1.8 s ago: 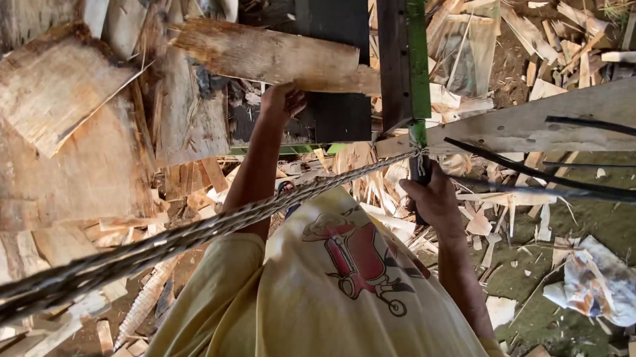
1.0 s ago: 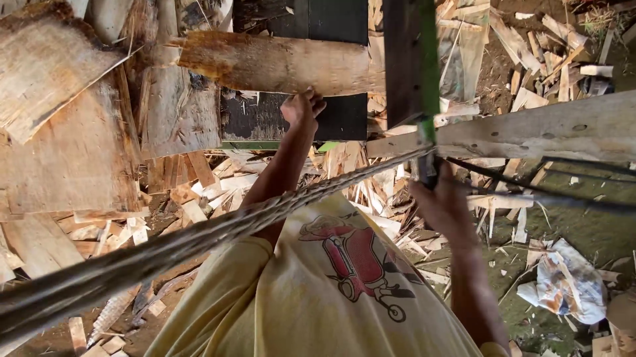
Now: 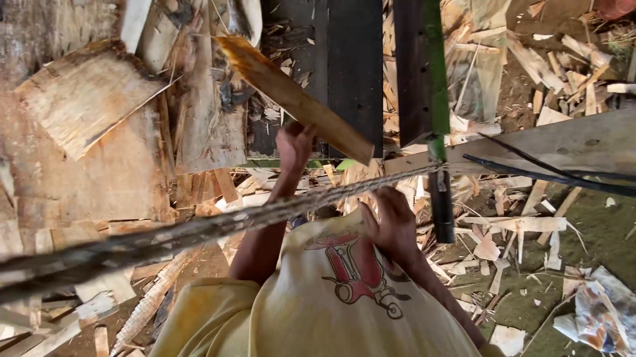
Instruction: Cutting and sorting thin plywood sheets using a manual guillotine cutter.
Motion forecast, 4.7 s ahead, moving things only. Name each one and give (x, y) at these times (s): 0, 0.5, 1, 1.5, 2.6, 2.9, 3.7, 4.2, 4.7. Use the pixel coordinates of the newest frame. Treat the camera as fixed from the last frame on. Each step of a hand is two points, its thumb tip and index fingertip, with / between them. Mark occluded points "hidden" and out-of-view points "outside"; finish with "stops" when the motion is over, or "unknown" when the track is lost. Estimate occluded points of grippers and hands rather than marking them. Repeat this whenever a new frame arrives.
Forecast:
green guillotine blade arm with handle: (425, 84) (425, 84) (421, 82) (403, 89) (397, 84) (405, 81) (449, 76) (424, 85) (398, 52)
narrow plywood strip: (296, 101) (343, 96) (353, 76) (358, 73) (279, 54) (310, 115) (343, 88) (337, 100) (282, 92)
left hand: (313, 125)/(313, 130) (334, 151)/(321, 131) (344, 124)/(327, 95) (344, 110)/(332, 80) (286, 94)/(261, 74) (264, 129)/(265, 105) (289, 72)/(303, 62) (285, 85)/(287, 63) (291, 145)/(291, 127)
right hand: (369, 199)/(384, 179) (374, 175)/(366, 168) (426, 201)/(430, 187) (403, 202)/(425, 177) (391, 202)/(412, 181) (403, 203)/(423, 179) (459, 190)/(471, 164) (403, 203)/(422, 189) (404, 194)/(414, 189)

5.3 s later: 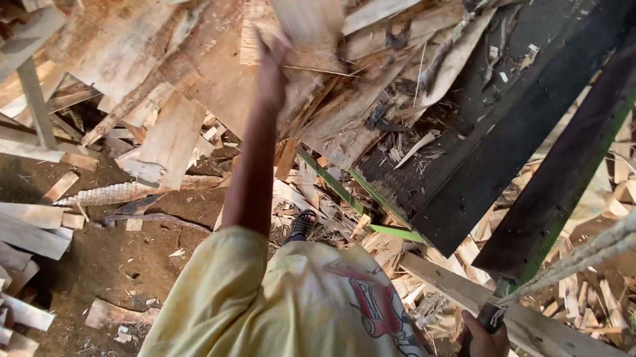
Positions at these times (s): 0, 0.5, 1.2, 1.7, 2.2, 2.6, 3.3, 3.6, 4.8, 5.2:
green guillotine blade arm with handle: (561, 178) (577, 172) (536, 261) (538, 221) (534, 234) (547, 240) (519, 230) (538, 237) (520, 232) (556, 253)
short plywood piece with dark ragged edge: (254, 35) (254, 35) (287, 44) (390, 91) (455, 184) (470, 187) (455, 170) (460, 169) (474, 185) (474, 183)
left hand: (276, 38)/(253, 29) (267, 77)/(242, 84) (266, 73)/(270, 69) (351, 106)/(351, 102) (430, 173)/(426, 164) (442, 176)/(445, 169) (438, 167)/(432, 156) (471, 214)/(461, 175) (449, 183)/(453, 179) (446, 181)/(450, 166)
right hand: (467, 312)/(479, 311) (459, 327)/(470, 326) (457, 335)/(464, 336) (442, 331)/(451, 331) (452, 321)/(469, 319) (471, 326)/(490, 321) (440, 309)/(450, 311) (454, 318)/(462, 322) (446, 308)/(463, 305) (487, 333)/(495, 336)

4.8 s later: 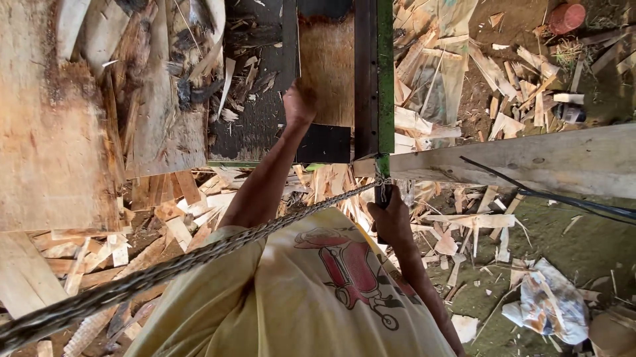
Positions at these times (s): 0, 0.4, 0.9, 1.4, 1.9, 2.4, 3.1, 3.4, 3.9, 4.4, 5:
green guillotine blade arm with handle: (377, 87) (402, 86) (380, 86) (372, 82) (393, 92) (393, 92) (393, 92) (389, 95) (409, 85) (385, 88) (373, 63)
short plywood piece with dark ragged edge: (327, 71) (327, 69) (329, 71) (300, 68) (306, 95) (312, 131) (309, 98) (307, 88) (316, 89) (314, 88) (297, 131)
left hand: (306, 89)/(307, 82) (305, 88)/(298, 71) (310, 89)/(300, 79) (279, 109)/(271, 105) (268, 133)/(264, 131) (277, 157)/(271, 164) (273, 93)/(268, 87) (257, 69)/(263, 78) (275, 82)/(272, 81) (275, 80)/(270, 80) (258, 163)/(262, 160)
right hand: (370, 203)/(385, 186) (400, 203)/(412, 196) (367, 203)/(379, 193) (367, 205)/(378, 197) (399, 198)/(383, 196) (322, 185)/(322, 177) (418, 198)/(408, 184) (385, 200)/(395, 193) (407, 199)/(423, 183) (365, 203)/(380, 193) (375, 214)/(385, 210)

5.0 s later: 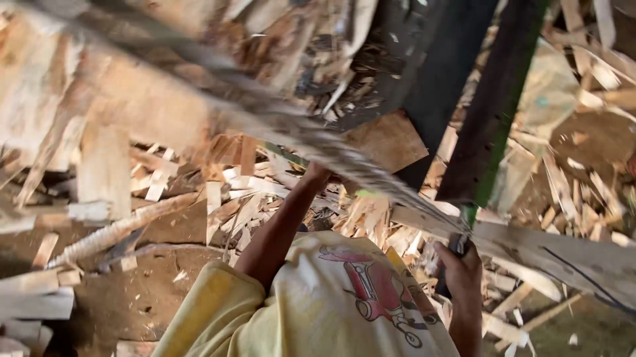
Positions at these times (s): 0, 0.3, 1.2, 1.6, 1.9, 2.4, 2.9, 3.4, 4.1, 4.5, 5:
green guillotine blade arm with handle: (491, 114) (522, 115) (526, 83) (520, 91) (512, 105) (502, 134) (492, 135) (502, 141) (502, 141) (502, 141) (497, 138)
short plywood piece with dark ragged edge: (386, 145) (199, 32) hidden hidden hidden hidden hidden hidden hidden hidden hidden
large notched plywood sheet: (159, 104) (159, 104) (162, 58) (243, 65) (275, 101) (373, 90) (375, 101) (380, 99) (415, 90) (411, 113) (405, 113)
left hand: (338, 158)/(342, 157) (181, 59)/(182, 61) (180, 145)/(181, 144) (264, 151)/(276, 150) (286, 165)/(293, 160) (365, 186)/(366, 192) (355, 203)/(352, 191) (352, 191)/(359, 165) (365, 173)/(385, 158) (353, 180)/(367, 189) (339, 176)/(342, 177)
right hand: (436, 245)/(445, 246) (450, 249)/(460, 251) (452, 253)/(462, 256) (452, 256)/(486, 260) (456, 257)/(487, 249) (454, 254)/(486, 244) (454, 247)/(453, 242) (399, 210)/(400, 204) (360, 195)/(381, 167) (382, 220)/(398, 209) (470, 242)/(449, 230)

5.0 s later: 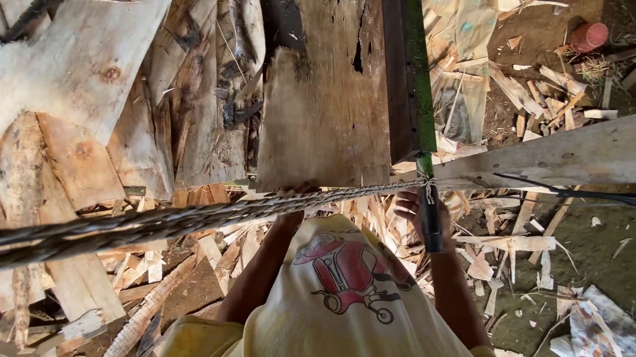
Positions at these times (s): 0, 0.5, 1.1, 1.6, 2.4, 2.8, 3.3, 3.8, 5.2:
green guillotine blade arm with handle: (410, 87) (405, 78) (424, 88) (400, 89) (398, 81) (403, 80) (409, 93) (402, 90) (398, 89)
large notched plywood sheet: (328, 99) (332, 84) (342, 79) (310, 79) (301, 76) (321, 81) (326, 95) (340, 80) (309, 86)
left hand: (297, 182)/(301, 182) (328, 157)/(330, 155) (338, 143)/(333, 138) (302, 145)/(297, 144) (330, 151)/(315, 137) (303, 120)/(311, 123) (300, 154)/(296, 145) (317, 135)/(315, 118) (288, 141)/(289, 142)
right hand: (430, 191)/(409, 188) (409, 204)/(420, 197) (428, 206)/(435, 197) (398, 208)/(409, 200) (397, 205)/(407, 207) (401, 209)/(411, 207) (402, 205)/(413, 204) (401, 208)/(416, 196) (401, 208)/(413, 202)

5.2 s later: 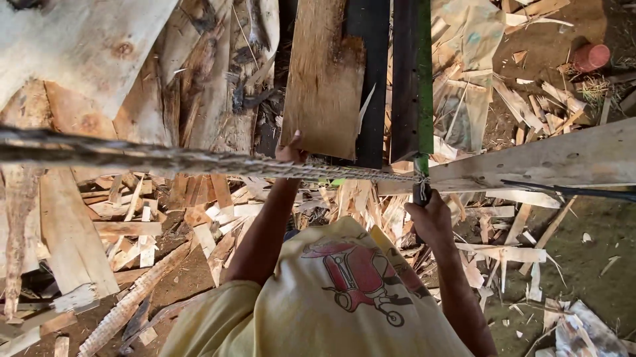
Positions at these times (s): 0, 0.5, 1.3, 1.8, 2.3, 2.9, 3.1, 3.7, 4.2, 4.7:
green guillotine blade arm with handle: (414, 87) (430, 89) (434, 98) (441, 103) (412, 111) (430, 95) (432, 96) (432, 96) (432, 96) (439, 110)
large notched plywood sheet: (324, 79) (266, 95) (288, 130) (297, 116) (293, 110) (292, 85) (281, 96) (220, 149) (230, 108) (328, 151)
left hand: (299, 133)/(299, 134) (198, 162)/(195, 153) (191, 100)/(190, 97) (200, 72)/(206, 69) (208, 69)/(213, 70) (243, 125)/(238, 129) (226, 137)/(214, 133) (95, 195)/(139, 154) (187, 137)/(201, 132) (308, 172)/(312, 173)
right hand: (408, 206)/(420, 202) (423, 208)/(438, 198) (425, 216)/(429, 209) (433, 211)/(446, 208) (399, 207)/(404, 204) (422, 197)/(443, 186) (381, 208)/(385, 193) (289, 144)/(293, 132) (332, 168)/(345, 139) (440, 216)/(451, 212)

